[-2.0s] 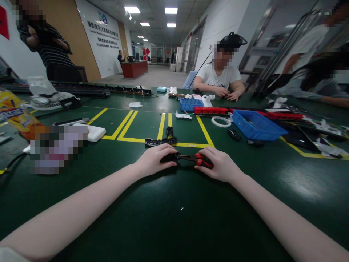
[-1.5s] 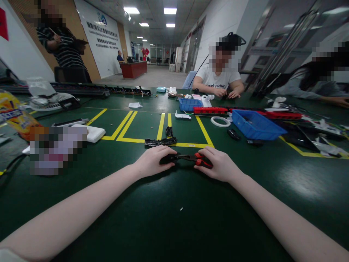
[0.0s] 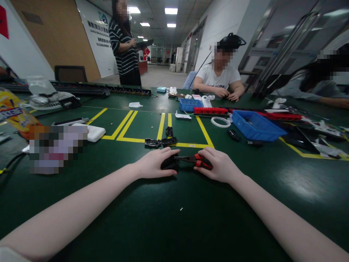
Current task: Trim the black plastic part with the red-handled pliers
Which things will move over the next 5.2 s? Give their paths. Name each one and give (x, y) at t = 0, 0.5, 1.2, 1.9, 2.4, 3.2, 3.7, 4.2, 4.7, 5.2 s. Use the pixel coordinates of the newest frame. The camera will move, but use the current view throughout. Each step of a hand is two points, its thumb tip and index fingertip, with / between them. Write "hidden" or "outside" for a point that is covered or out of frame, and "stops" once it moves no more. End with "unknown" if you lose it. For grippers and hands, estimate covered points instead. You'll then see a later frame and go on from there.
left hand: (176, 173)/(182, 149) (173, 173)/(181, 149) (173, 176)/(180, 149) (176, 182)/(177, 155) (177, 182)/(177, 154) (176, 182)/(177, 153) (176, 180)/(178, 152) stops

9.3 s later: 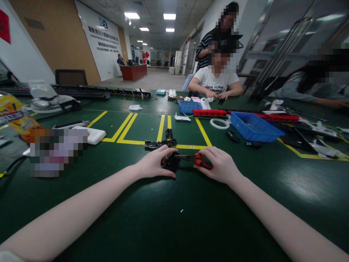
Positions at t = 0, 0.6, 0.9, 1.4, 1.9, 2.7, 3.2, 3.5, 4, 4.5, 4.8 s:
left hand: (176, 177)/(180, 150) (176, 178)/(179, 151) (176, 177)/(180, 150) (175, 175)/(180, 150) (173, 169)/(174, 157) (174, 168)/(172, 159) (174, 163)/(174, 157) (172, 155)/(172, 159) (171, 156)/(170, 160) (170, 160)/(170, 161) (171, 162)/(170, 163)

